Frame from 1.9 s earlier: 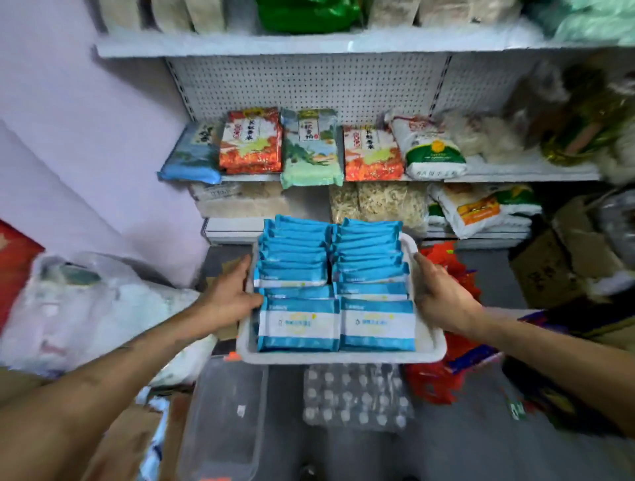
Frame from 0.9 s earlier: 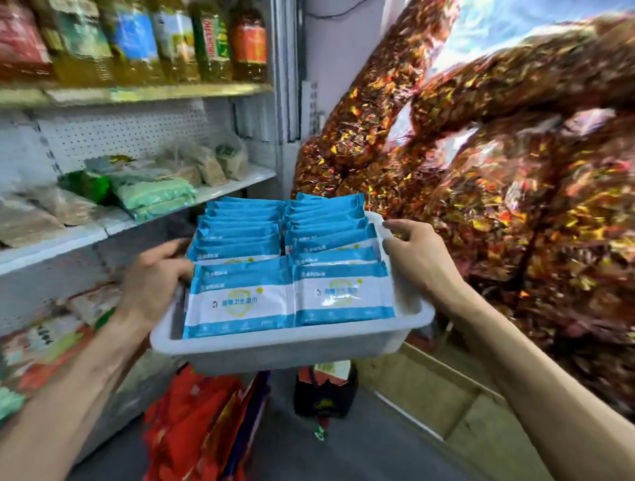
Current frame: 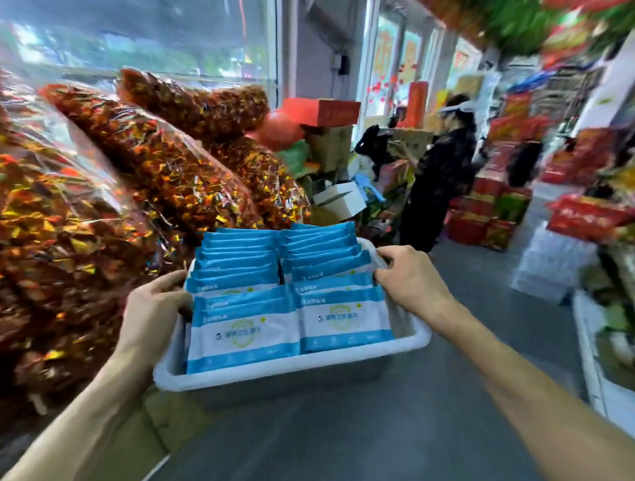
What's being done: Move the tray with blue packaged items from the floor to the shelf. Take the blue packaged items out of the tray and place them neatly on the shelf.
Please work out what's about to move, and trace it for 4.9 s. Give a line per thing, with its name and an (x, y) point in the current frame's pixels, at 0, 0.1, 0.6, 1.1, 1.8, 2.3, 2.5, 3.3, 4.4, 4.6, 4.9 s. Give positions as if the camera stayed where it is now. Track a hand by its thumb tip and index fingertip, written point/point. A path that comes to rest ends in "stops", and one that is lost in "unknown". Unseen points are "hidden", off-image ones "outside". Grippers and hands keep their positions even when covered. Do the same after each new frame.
white plastic tray of wipes: (293, 315) (350, 305) (504, 268) (528, 223) (546, 184) (573, 172) (582, 170) (614, 172) stops
blue and white wipes packet: (244, 331) (300, 316) (442, 275) (485, 233) (517, 196) (547, 183) (560, 180) (591, 184) (591, 195) stops
blue and white wipes packet: (344, 318) (394, 315) (537, 296) (552, 248) (567, 205) (589, 189) (597, 185) (626, 186) (616, 197) stops
left hand: (200, 305)/(212, 273) (255, 288)/(269, 262) unknown
right hand: (385, 271)/(378, 261) (433, 272)/(425, 265) (600, 258)/(594, 255) (590, 225)/(586, 223) (594, 186)/(597, 184) (614, 173)/(617, 173) (620, 172)/(626, 171) outside (622, 192)/(620, 190) stops

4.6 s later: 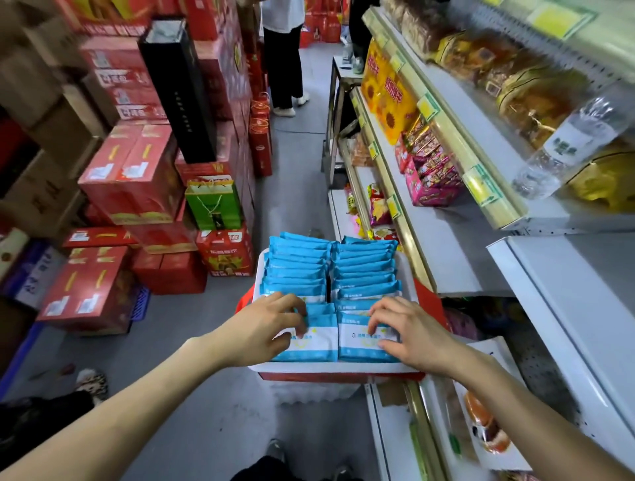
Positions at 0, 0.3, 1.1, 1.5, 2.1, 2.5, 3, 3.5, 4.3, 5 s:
blue and white wipes packet: (305, 339) (298, 340) (293, 281) (334, 64) hidden hidden outside outside outside outside
blue and white wipes packet: (370, 337) (368, 338) (374, 289) (436, 113) outside outside outside outside hidden hidden
left hand: (287, 333)/(299, 336) (292, 334)/(305, 339) (285, 272)/(309, 276) (314, 102)/(351, 99) outside outside outside outside outside outside
right hand: (378, 341)/(372, 332) (377, 335)/(365, 336) (385, 286)/(361, 284) (452, 108)/(411, 102) outside outside outside outside outside outside

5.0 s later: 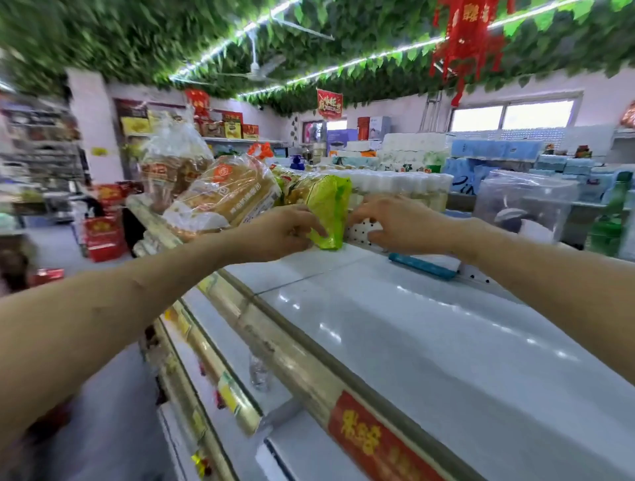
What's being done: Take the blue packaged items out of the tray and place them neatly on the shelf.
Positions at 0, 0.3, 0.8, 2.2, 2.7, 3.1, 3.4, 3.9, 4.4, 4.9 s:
blue and white wipes packet: outside outside outside outside (127, 267) (282, 249) (310, 252) (383, 250) (407, 250) (394, 255)
blue and white wipes packet: outside outside outside outside (278, 249) (420, 252) (414, 252) (433, 253) hidden hidden
left hand: (301, 247)/(317, 240) (157, 279)/(175, 265) outside outside (112, 261)/(148, 249) (266, 243)/(299, 235) (297, 249)/(329, 243) (369, 248)/(397, 247) (396, 248)/(416, 254) (335, 241)/(351, 237)
right hand: (362, 238)/(340, 228) (241, 267)/(219, 258) outside outside (293, 244)/(266, 236) (429, 249)/(406, 243) (422, 251)/(401, 244) (477, 247)/(453, 226) (512, 260)/(482, 240) (400, 245)/(386, 233)

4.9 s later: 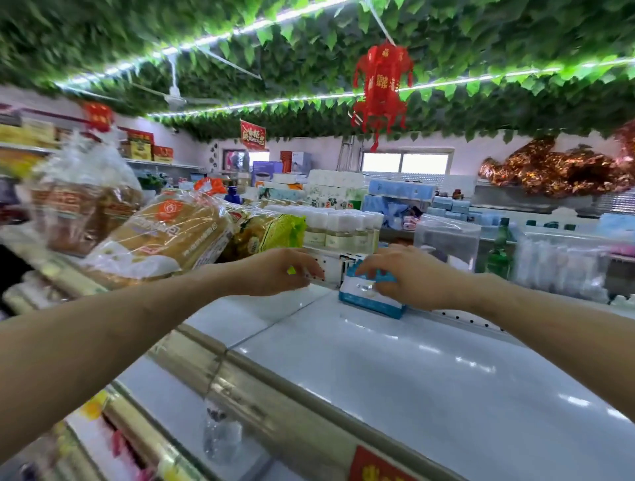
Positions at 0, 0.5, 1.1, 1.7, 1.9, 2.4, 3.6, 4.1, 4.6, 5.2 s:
blue and white wipes packet: outside outside outside hidden hidden outside (272, 295) (322, 292) (362, 294) (364, 301)
blue and white wipes packet: outside outside outside outside outside outside (366, 291) (376, 294) hidden hidden
left hand: (307, 282)/(322, 277) (38, 464)/(76, 427) unknown
right hand: (372, 285)/(357, 273) (134, 453)/(113, 448) outside outside outside outside (387, 287)/(353, 274) (396, 285)/(369, 268) (446, 282)/(419, 264) (403, 282)/(377, 268)

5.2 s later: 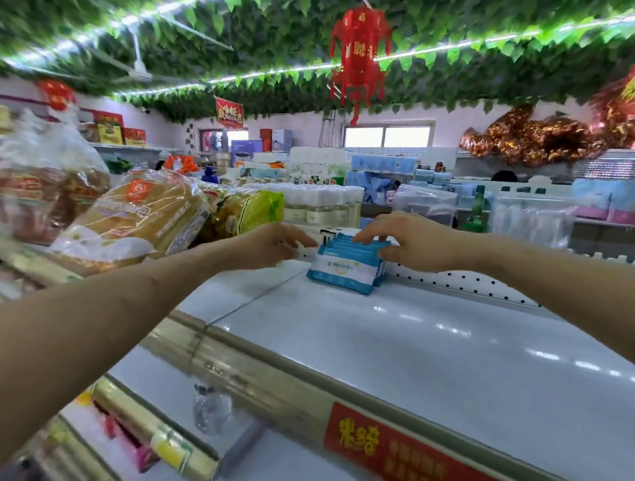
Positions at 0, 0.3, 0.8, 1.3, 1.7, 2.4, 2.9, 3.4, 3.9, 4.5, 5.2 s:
blue and white wipes packet: outside outside outside outside outside outside hidden outside (155, 320) (257, 271) (326, 270)
blue and white wipes packet: outside outside outside outside outside outside outside (195, 303) (343, 272) (337, 270) hidden
left hand: (294, 254)/(316, 247) (193, 271)/(212, 260) outside outside outside outside outside outside (146, 295)/(199, 278) (252, 263)/(290, 255) (330, 263)/(360, 267)
right hand: (380, 250)/(354, 238) (289, 269)/(267, 260) outside outside outside outside outside (235, 297)/(163, 296) (363, 276)/(324, 266) (347, 281)/(323, 257) (418, 255)/(402, 229)

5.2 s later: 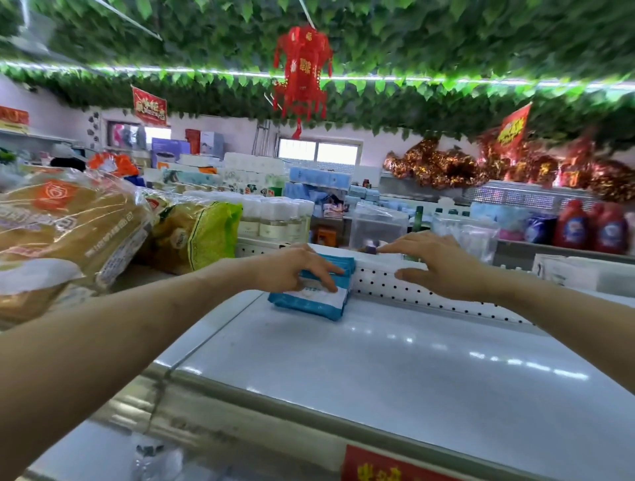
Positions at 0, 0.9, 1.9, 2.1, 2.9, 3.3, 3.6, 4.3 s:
blue and white wipes packet: (310, 293) (356, 282) hidden hidden hidden hidden hidden hidden
blue and white wipes packet: hidden hidden hidden hidden hidden (152, 348) (246, 313) (270, 315)
blue and white wipes packet: hidden hidden outside outside outside (321, 308) (331, 303) (327, 304)
left hand: (303, 283)/(336, 287) outside unknown
right hand: (394, 274)/(378, 248) (100, 429)/(43, 395) outside outside (102, 403)/outside (319, 294)/(278, 300) (322, 303)/(295, 292) (342, 286)/(319, 271)

